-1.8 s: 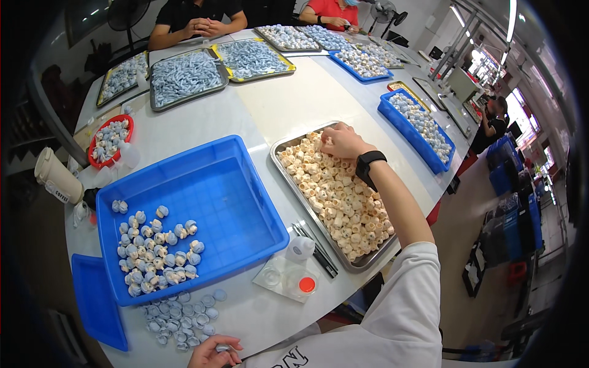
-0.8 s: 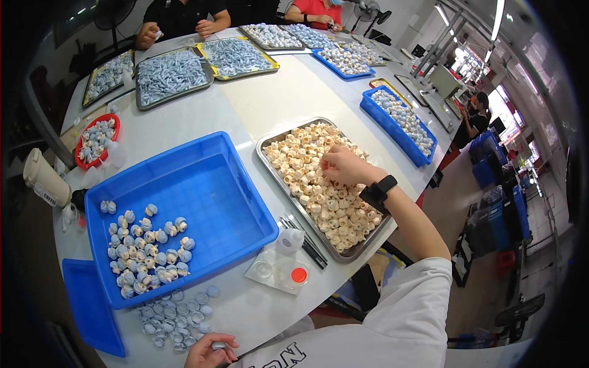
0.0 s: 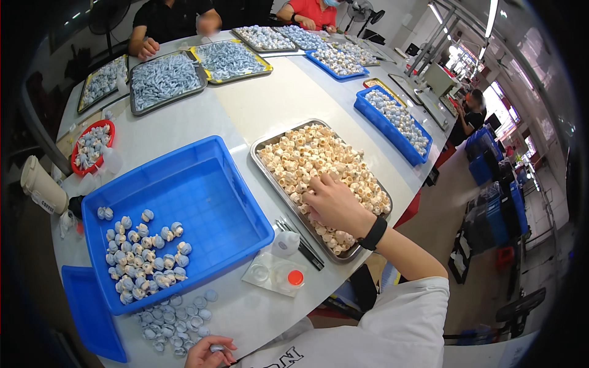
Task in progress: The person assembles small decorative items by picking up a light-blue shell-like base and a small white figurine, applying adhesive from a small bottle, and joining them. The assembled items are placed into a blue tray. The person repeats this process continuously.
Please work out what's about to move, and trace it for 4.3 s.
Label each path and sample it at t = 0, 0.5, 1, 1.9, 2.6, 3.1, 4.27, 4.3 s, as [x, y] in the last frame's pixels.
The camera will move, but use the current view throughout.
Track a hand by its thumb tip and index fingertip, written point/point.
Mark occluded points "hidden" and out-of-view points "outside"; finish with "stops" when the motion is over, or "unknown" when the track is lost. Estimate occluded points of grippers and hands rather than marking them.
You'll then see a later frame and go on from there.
right hand: [314, 207]/[313, 200] [340, 211]/[340, 202] [306, 139]/[298, 127] [333, 130]/[324, 119] [324, 161]/[326, 159] [335, 182]/[332, 172] [372, 152]/[375, 134] [372, 151]/[376, 130]

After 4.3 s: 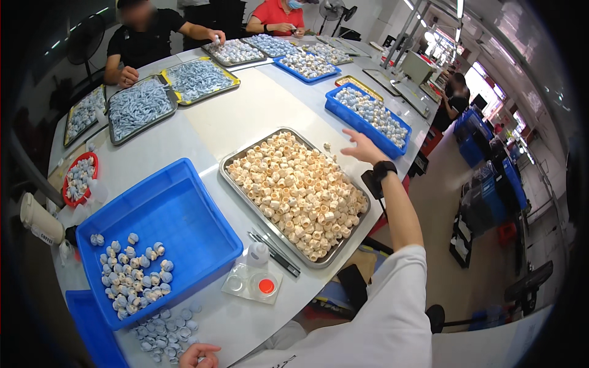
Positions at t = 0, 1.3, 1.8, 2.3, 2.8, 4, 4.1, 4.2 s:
left hand: [211, 357]/[218, 349] [200, 358]/[210, 349] [194, 360]/[203, 351] [195, 361]/[205, 352] [196, 360]/[205, 352] [196, 365]/[196, 348] [191, 364]/[190, 346] [186, 365]/[183, 343]
right hand: [342, 151]/[343, 129] [328, 192]/[328, 185] [324, 164]/[317, 159] [326, 179]/[319, 175] [313, 162]/[310, 160] [371, 347]/[370, 345] [365, 356]/[366, 353] [349, 343]/[353, 339]

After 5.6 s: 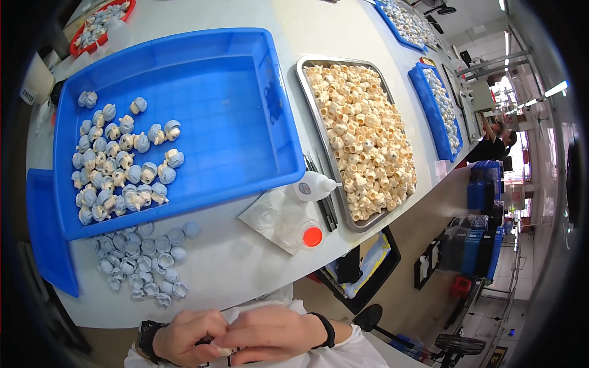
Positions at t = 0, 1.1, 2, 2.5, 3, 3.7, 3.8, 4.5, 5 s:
light-blue shell base: hidden [203, 308] [211, 305] [215, 309] [216, 310] [217, 311] [216, 309] [232, 309] [225, 298]
small white figurine: [224, 350] [320, 240] [321, 246] [325, 245] [322, 243] [323, 248] [324, 247] [250, 317] [232, 301]
left hand: [215, 354]/[223, 337] [214, 319]/[212, 289] [209, 317]/[208, 288] [213, 319]/[214, 294] [212, 320]/[215, 296] [211, 322]/[215, 296] [212, 323]/[214, 294] [229, 322]/[219, 304] [220, 316]/[202, 282]
right hand: [232, 358]/[217, 337] [323, 249]/[327, 233] [321, 253]/[330, 240] [326, 254]/[333, 236] [324, 252]/[330, 235] [321, 257]/[331, 243] [322, 258]/[335, 244] [248, 321]/[250, 302] [228, 318]/[229, 283]

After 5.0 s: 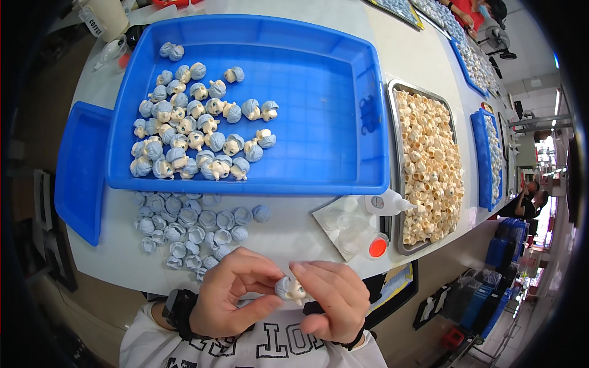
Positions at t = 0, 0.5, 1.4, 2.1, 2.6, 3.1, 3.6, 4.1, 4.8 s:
light-blue shell base: [284, 288] [296, 306] [181, 170] [195, 155] stops
small white figurine: [296, 292] [305, 299] [193, 166] hidden hidden hidden hidden hidden hidden
white glue bottle: [387, 203] [387, 203] [387, 203] [386, 198] [429, 220] [436, 251] [399, 282] [395, 286] [396, 286]
left hand: [277, 305]/[272, 267] [282, 315]/[283, 273] [151, 205]/[164, 171] [81, 276]/[74, 215] [100, 269]/[94, 208] [111, 290]/[110, 212] [120, 275]/[120, 216] [126, 269]/[134, 236] [132, 267]/[141, 238]
right hand: [283, 308]/[298, 274] [281, 312]/[297, 287] [425, 280]/[420, 269] [379, 210]/[390, 192] [418, 224]/[429, 205] [424, 259]/[439, 238] [388, 290]/[408, 268] [388, 292]/[398, 270] [392, 290]/[402, 270]

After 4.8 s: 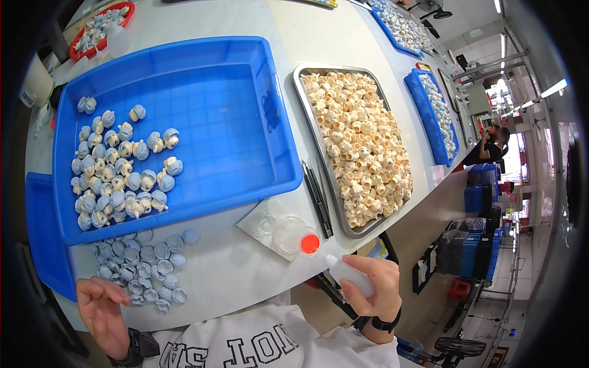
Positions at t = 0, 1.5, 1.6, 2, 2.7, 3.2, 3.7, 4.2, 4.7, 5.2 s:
white glue bottle: [350, 275] [343, 271] [342, 269] [347, 207] [312, 189] stops
bunch of light-blue shell bases: hidden hidden hidden hidden [93, 291] [93, 291] [103, 313] [109, 347] [125, 297] [124, 292]
small white figurine: hidden hidden hidden hidden hidden hidden hidden hidden [376, 206] [394, 287]
right hand: [346, 280]/[349, 259] [335, 281]/[343, 256] [335, 278]/[342, 255] [340, 214]/[356, 193] [352, 222]/[364, 185] [411, 216]/[413, 205] [391, 203]/[397, 190] [377, 220]/[385, 205] [374, 209]/[382, 202] [395, 285]/[402, 276]

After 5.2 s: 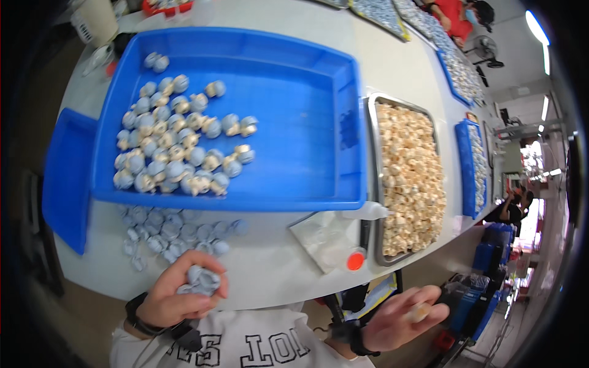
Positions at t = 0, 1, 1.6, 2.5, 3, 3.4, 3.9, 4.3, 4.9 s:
bunch of light-blue shell bases: [200, 282] [229, 279] [230, 278] [231, 284] [237, 285] [243, 298] [240, 308] [240, 315] [228, 316]
small white figurine: [417, 313] [363, 271] [360, 268] [360, 269] [363, 273] [313, 315] [275, 312] [273, 318] [270, 310]
left hand: [206, 299]/[219, 269] [233, 304]/[235, 273] [234, 300]/[226, 272] [238, 303]/[243, 274] [240, 306]/[247, 276] [255, 315]/[266, 285] [260, 325]/[269, 295] [260, 328]/[267, 307] [253, 315]/[255, 315]
right hand: [419, 311]/[425, 305] [359, 281]/[370, 265] [357, 276]/[366, 261] [356, 277]/[367, 262] [358, 279]/[371, 269] [314, 319]/[321, 308] [286, 315]/[279, 303] [279, 331]/[273, 308] [250, 325]/[261, 293]

